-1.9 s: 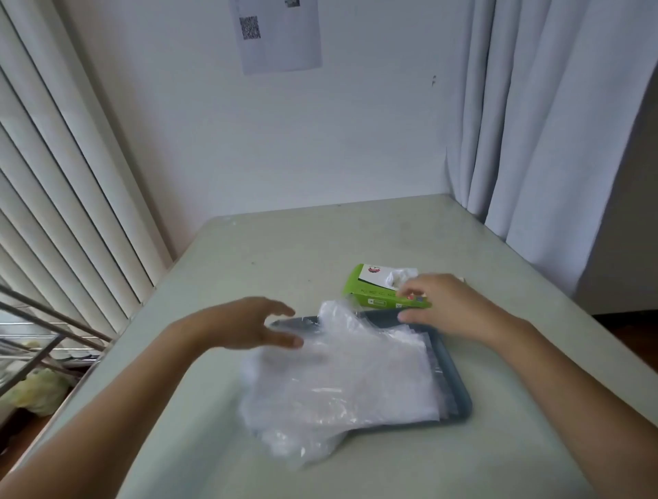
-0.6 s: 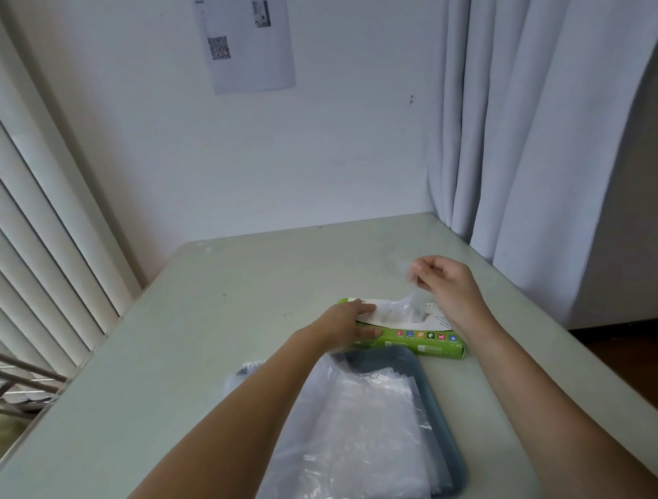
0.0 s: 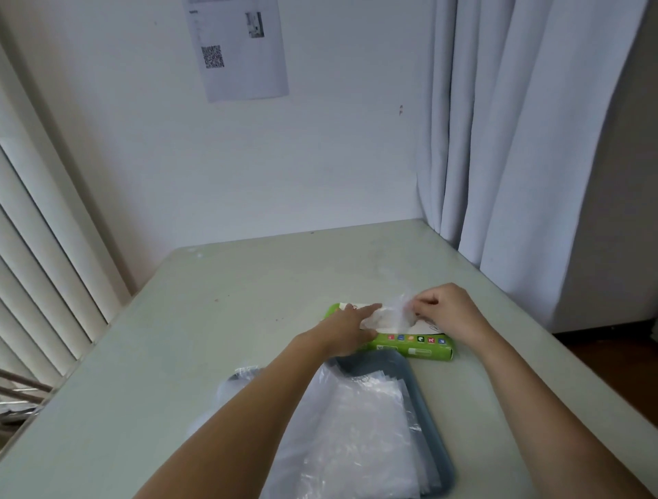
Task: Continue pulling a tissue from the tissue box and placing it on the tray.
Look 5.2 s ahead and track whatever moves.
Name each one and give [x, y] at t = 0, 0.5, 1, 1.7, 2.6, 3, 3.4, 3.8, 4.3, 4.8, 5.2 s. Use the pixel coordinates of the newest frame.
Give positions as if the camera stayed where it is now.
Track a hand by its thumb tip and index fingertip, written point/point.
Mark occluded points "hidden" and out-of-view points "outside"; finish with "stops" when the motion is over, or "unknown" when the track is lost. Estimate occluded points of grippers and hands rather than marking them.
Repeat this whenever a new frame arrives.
clear plastic disposable glove: [396, 312] [408, 304] [376, 394] [264, 440] [281, 400] [301, 438] [311, 461] [319, 443] [326, 443] stops
clear plastic disposable glove: hidden hidden hidden hidden hidden [382, 326] [382, 326] [382, 326] [373, 322] [366, 319] [379, 318]
left hand: [376, 329]/[379, 303] [360, 286]/[361, 282] [335, 308]/[334, 325] [197, 341]/[188, 332] [255, 358]/[253, 378] [273, 392]/[260, 398] [346, 415]/[339, 362] [353, 491]/[340, 382] [307, 406]/[306, 360] [365, 330]/[361, 301] [374, 340]/[365, 306]
right hand: [409, 307]/[409, 318] [407, 261]/[397, 273] [359, 305]/[329, 342] [297, 403]/[272, 356] [337, 342]/[336, 360] [360, 390]/[371, 409] [369, 389]/[378, 410] [362, 400]/[354, 373] [371, 357]/[369, 331] [380, 319]/[375, 319] [382, 307]/[390, 312]

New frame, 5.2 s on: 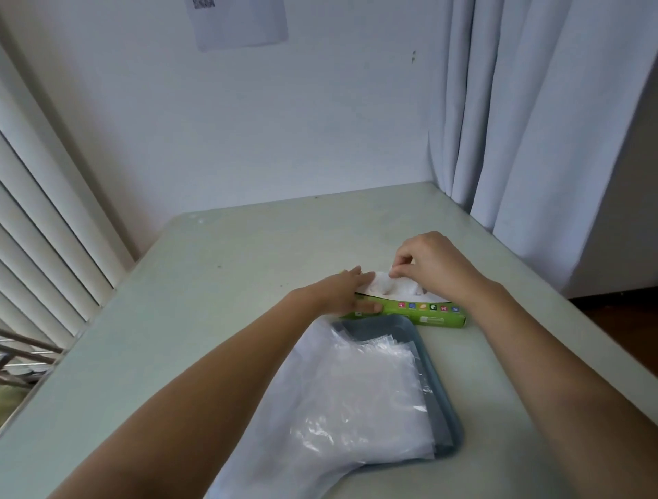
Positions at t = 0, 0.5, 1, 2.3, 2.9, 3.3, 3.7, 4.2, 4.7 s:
clear plastic disposable glove: [387, 282] [411, 254] [411, 247] [449, 244] [325, 345] [291, 353] [282, 407] [243, 372] [188, 398]
left hand: [380, 305]/[371, 271] [383, 304]/[375, 270] [385, 305]/[370, 275] [379, 228]/[379, 210] [329, 263]/[341, 302] [281, 286]/[306, 312] [246, 296]/[279, 322] [231, 332]/[265, 324] [191, 362]/[223, 281]
right hand: [390, 272]/[398, 277] [433, 225]/[427, 230] [442, 206]/[432, 215] [455, 219]/[440, 224] [406, 270]/[387, 295] [280, 418]/[292, 324] [357, 315]/[347, 325] [277, 325]/[284, 326] [236, 340]/[192, 335]

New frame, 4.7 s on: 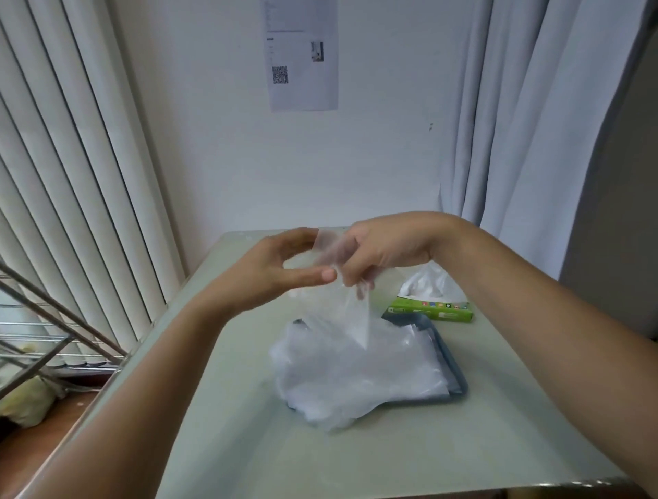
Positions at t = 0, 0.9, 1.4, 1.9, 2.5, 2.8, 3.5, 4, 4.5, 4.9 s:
clear plastic disposable glove: [337, 293] [351, 339] [352, 362] [362, 364] [388, 354] [388, 354] [388, 354] [388, 354] [388, 354] hidden
clear plastic disposable glove: [430, 282] [430, 282] [430, 282] [430, 282] [430, 282] [430, 282] [437, 268] [455, 243] [456, 259] [438, 300]
left hand: [340, 276]/[335, 251] [313, 324]/[312, 333] [289, 309]/[285, 299] [397, 398]/[378, 337] [345, 335]/[341, 319] [398, 283]/[385, 269] [429, 305]/[411, 286] [428, 302]/[412, 285] [430, 220]/[441, 249] [405, 268]/[410, 278]
right hand: [344, 282]/[314, 281] [390, 319]/[384, 334] [405, 344]/[416, 360] [407, 339]/[414, 323] [426, 311]/[434, 301] [440, 291]/[449, 281] [437, 276]/[439, 264] [470, 223]/[463, 222] [452, 226]/[445, 232] [471, 208]/[427, 226]

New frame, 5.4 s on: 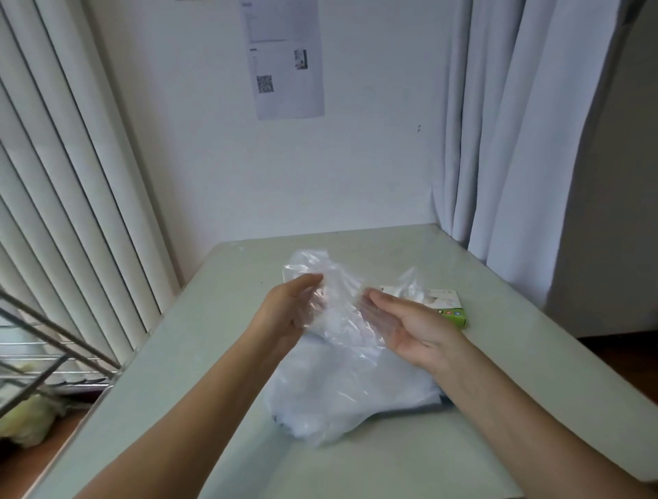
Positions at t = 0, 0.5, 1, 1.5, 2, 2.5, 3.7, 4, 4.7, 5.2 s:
clear plastic disposable glove: [337, 307] [342, 368] [351, 381] [350, 373] [334, 378] [350, 376] [373, 365] [373, 365] [373, 365] hidden
clear plastic disposable glove: [409, 285] [409, 285] [409, 285] [409, 285] [409, 285] [409, 285] [413, 287] [420, 280] [432, 302] [392, 301]
left hand: [323, 279]/[329, 279] [309, 356]/[297, 367] [364, 346]/[376, 344] [376, 393]/[363, 342] [263, 326]/[278, 308] [367, 377]/[359, 338] [409, 309]/[395, 288] [409, 310]/[396, 293] [406, 240]/[418, 267] [367, 269]/[378, 278]
right hand: [365, 299]/[364, 295] [378, 322]/[383, 334] [387, 349]/[395, 357] [399, 333]/[392, 324] [372, 395]/[368, 344] [368, 407]/[368, 341] [420, 293]/[423, 291] [436, 273]/[433, 270] [409, 273]/[398, 277] [410, 336]/[389, 289]

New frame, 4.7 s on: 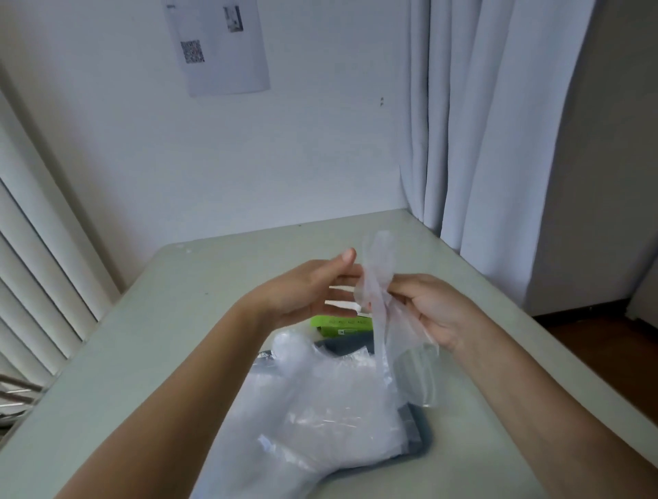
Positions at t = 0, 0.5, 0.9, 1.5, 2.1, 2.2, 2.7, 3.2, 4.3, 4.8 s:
clear plastic disposable glove: [393, 324] [333, 339] [318, 397] [282, 403] [297, 418] [296, 423] [284, 431] [308, 443] [295, 428] [312, 412]
left hand: [355, 247]/[376, 276] [308, 287]/[322, 299] [240, 294]/[221, 259] [270, 331]/[265, 346] [296, 367]/[285, 392] [303, 381]/[296, 406] [227, 437]/[209, 447] [324, 359]/[337, 342] [254, 452]/[260, 396] [332, 312]/[327, 294]
right hand: [364, 286]/[354, 289] [359, 386]/[335, 315] [322, 309]/[356, 344] [287, 327]/[308, 327] [350, 361]/[349, 379] [353, 371]/[355, 391] [350, 376]/[357, 392] [346, 375]/[356, 391] [350, 418]/[348, 380] [363, 312]/[357, 292]

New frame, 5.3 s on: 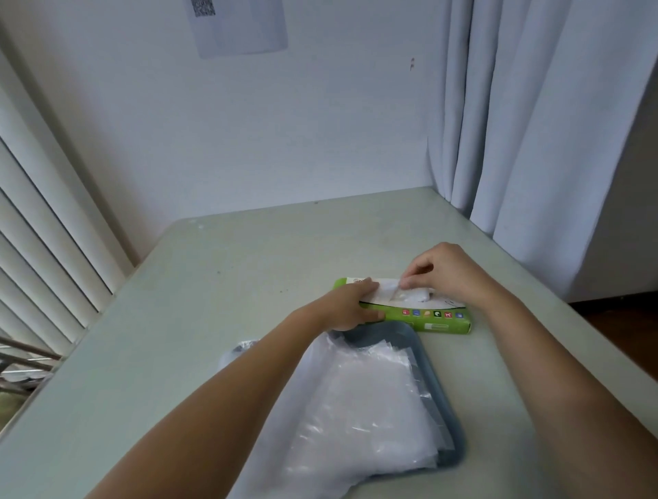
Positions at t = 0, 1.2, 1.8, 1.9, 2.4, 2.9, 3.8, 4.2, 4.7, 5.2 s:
clear plastic disposable glove: [406, 291] [455, 277] [385, 343] [381, 347] [339, 396] [317, 368] [209, 344] [290, 429] [323, 433] [336, 433]
left hand: [384, 311]/[374, 279] [386, 230]/[386, 229] [370, 265]/[368, 299] [366, 264]/[361, 298] [330, 282]/[339, 286] [275, 335]/[249, 373] [148, 306]/[180, 291] [222, 415]/[218, 445] [287, 371]/[283, 403] [315, 363]/[310, 378]
right hand: [399, 288]/[401, 284] [473, 211]/[438, 212] [402, 302]/[417, 288] [383, 338]/[408, 312] [353, 357]/[360, 341] [409, 243]/[411, 231] [272, 331]/[234, 380] [346, 356]/[357, 368] [350, 363]/[336, 355] [359, 377]/[348, 357]

